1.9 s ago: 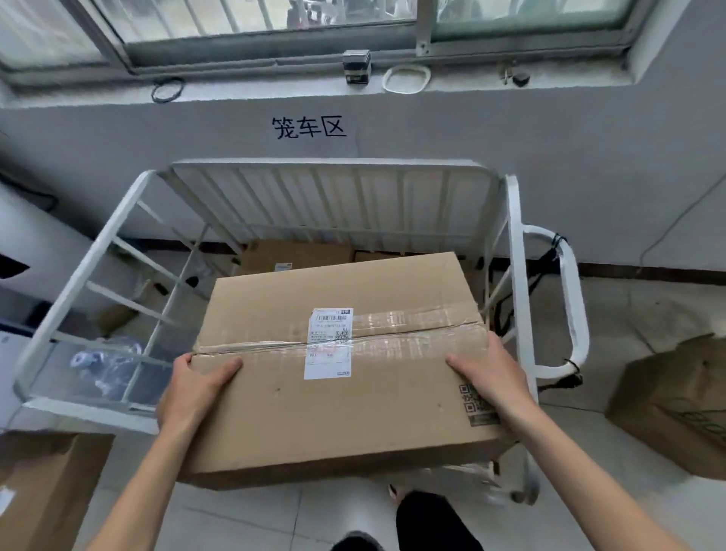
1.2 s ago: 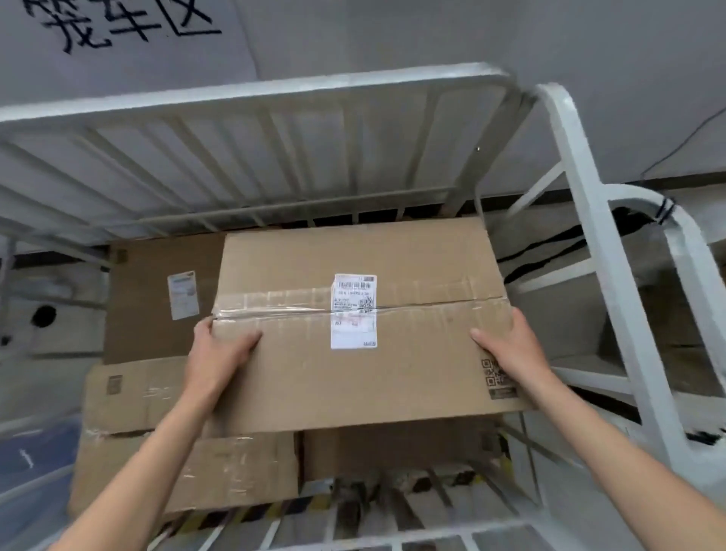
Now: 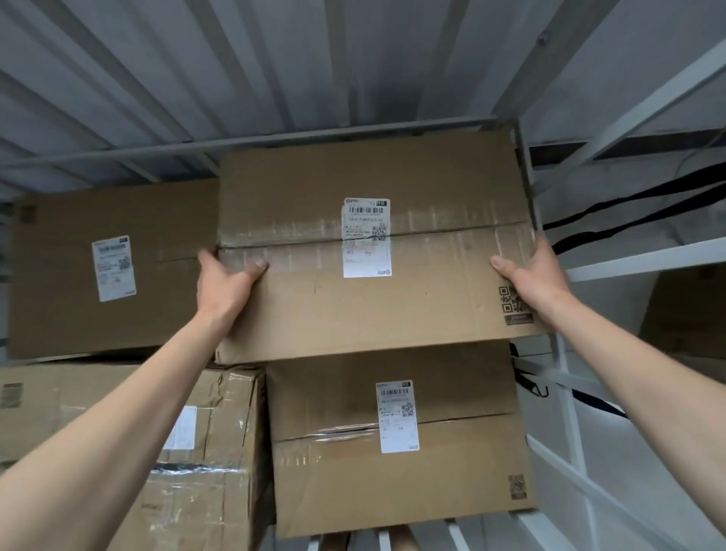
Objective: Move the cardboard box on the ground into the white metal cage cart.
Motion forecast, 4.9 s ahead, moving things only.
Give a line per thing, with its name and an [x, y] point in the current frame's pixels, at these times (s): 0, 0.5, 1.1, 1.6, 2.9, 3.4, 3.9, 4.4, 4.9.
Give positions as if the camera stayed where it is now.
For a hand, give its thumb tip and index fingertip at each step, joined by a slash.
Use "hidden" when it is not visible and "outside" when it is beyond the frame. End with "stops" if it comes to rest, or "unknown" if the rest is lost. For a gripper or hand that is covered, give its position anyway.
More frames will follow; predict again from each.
large taped cardboard box with label and QR code: [374, 242] [375, 234] [393, 227] stops
left hand: [265, 259]/[221, 252] [278, 271]/[229, 250] [359, 473]/[339, 404] [348, 449]/[337, 391] [195, 498]/[165, 400] unknown
right hand: [490, 255]/[533, 232] [483, 270]/[512, 236] [403, 452]/[419, 385] [409, 427]/[419, 374] [206, 473]/[240, 393] unknown

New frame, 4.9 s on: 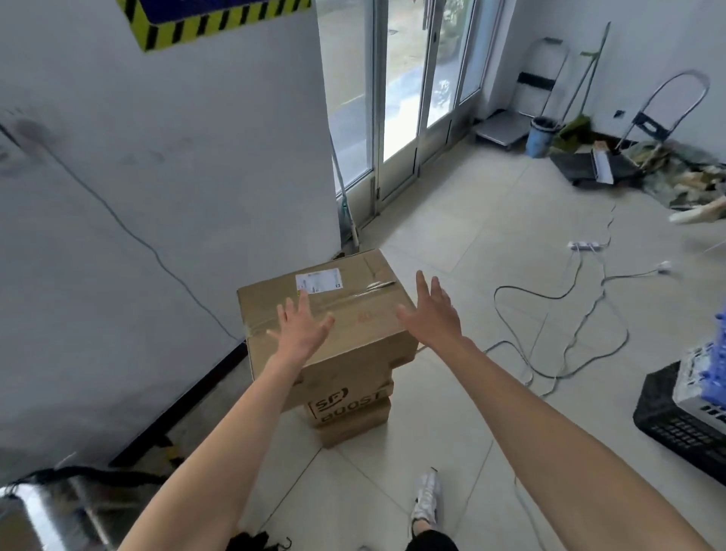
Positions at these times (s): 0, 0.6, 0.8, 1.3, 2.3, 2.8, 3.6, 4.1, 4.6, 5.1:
taped cardboard box with red 40: [327, 318] [330, 315] [325, 319] [202, 365] outside hidden outside outside outside outside
left hand: [332, 314]/[300, 287] [286, 310]/[243, 306] [277, 317]/[241, 331] [154, 391]/[113, 439] unknown
right hand: [398, 304]/[421, 272] [372, 288]/[393, 267] [366, 285]/[392, 271] [253, 298]/[259, 270] outside unknown

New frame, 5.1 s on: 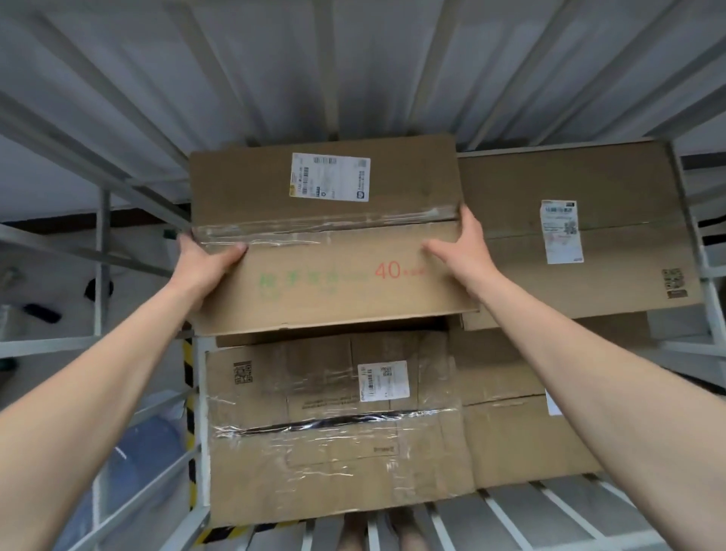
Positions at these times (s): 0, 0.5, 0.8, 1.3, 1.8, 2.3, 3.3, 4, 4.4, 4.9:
taped cardboard box with red 40: [329, 235] [332, 254] [350, 252] stops
left hand: [246, 242]/[198, 230] [244, 263]/[180, 245] [322, 279]/[277, 224] outside unknown
right hand: [423, 241]/[462, 205] [433, 259]/[466, 225] [470, 308]/[501, 263] outside unknown

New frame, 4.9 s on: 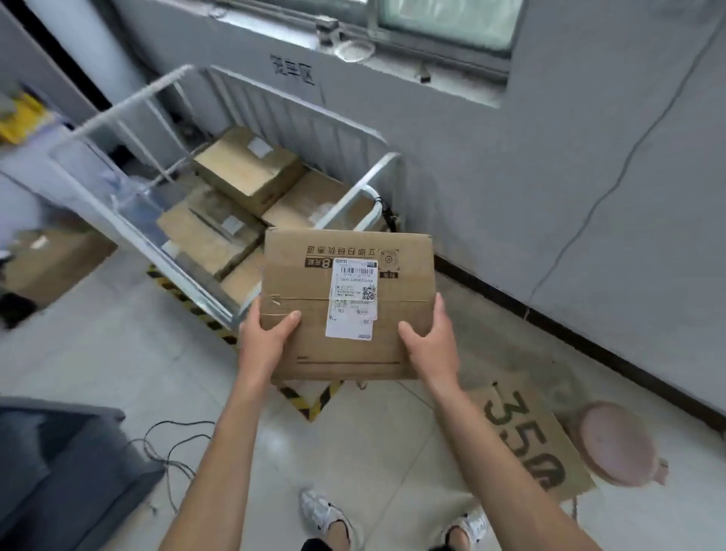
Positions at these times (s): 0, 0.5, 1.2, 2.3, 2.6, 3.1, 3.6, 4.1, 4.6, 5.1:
small SF cardboard box with printed text and labels: [348, 303] [198, 299] [137, 225] [248, 259] [282, 270] [287, 267] stops
left hand: [297, 312]/[277, 295] [116, 310]/[112, 301] [68, 214]/[69, 209] [225, 242]/[223, 237] [258, 256]/[255, 249] [266, 258]/[262, 246] [225, 227]/[243, 211] [258, 329]/[289, 315] [382, 424]/[411, 402] [484, 414]/[490, 392]
right hand: [402, 322]/[441, 292] [202, 305]/[244, 273] [139, 217]/[179, 200] [249, 265]/[274, 266] [285, 282]/[309, 280] [288, 280]/[312, 277] [228, 234]/[255, 231] [263, 367]/[294, 396] [386, 501]/[428, 543] [509, 482]/[541, 509]

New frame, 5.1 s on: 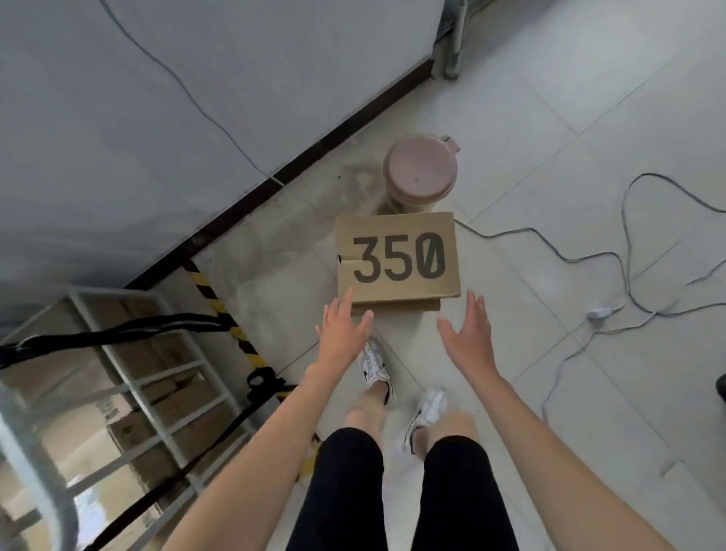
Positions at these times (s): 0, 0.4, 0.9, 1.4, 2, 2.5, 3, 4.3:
350 BOOST shoe box: [398, 258] [396, 261] [369, 260] outside outside outside outside outside
left hand: [368, 312]/[347, 289] [359, 270]/[328, 268] [323, 287]/[300, 299] outside outside outside outside outside
right hand: [441, 317]/[471, 292] [435, 275]/[448, 262] [432, 260]/[432, 235] outside/[200, 442] outside outside outside outside

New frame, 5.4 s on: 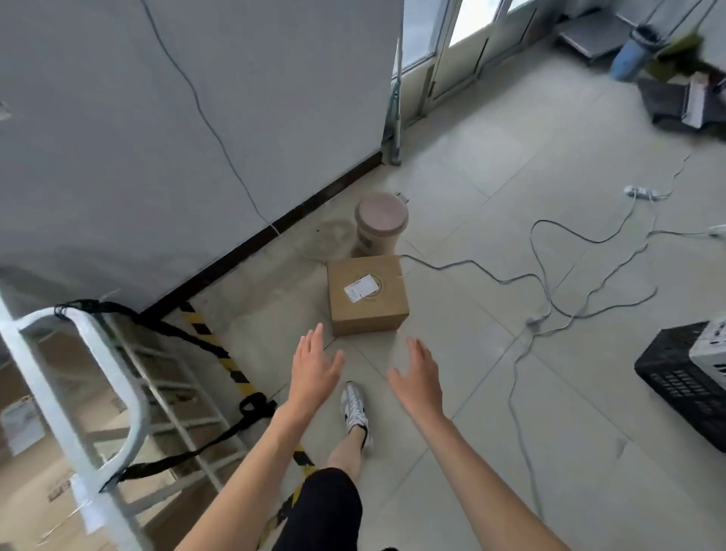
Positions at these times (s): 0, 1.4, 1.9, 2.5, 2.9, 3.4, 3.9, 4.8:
cardboard box with round logo: [366, 292] [359, 296] [312, 241] outside outside hidden outside outside
left hand: [337, 350]/[315, 325] [343, 298]/[320, 305] [300, 253]/[261, 275] outside unknown
right hand: [395, 368]/[410, 338] [388, 288]/[394, 280] [373, 219]/[369, 198] [278, 520]/[224, 426] outside unknown

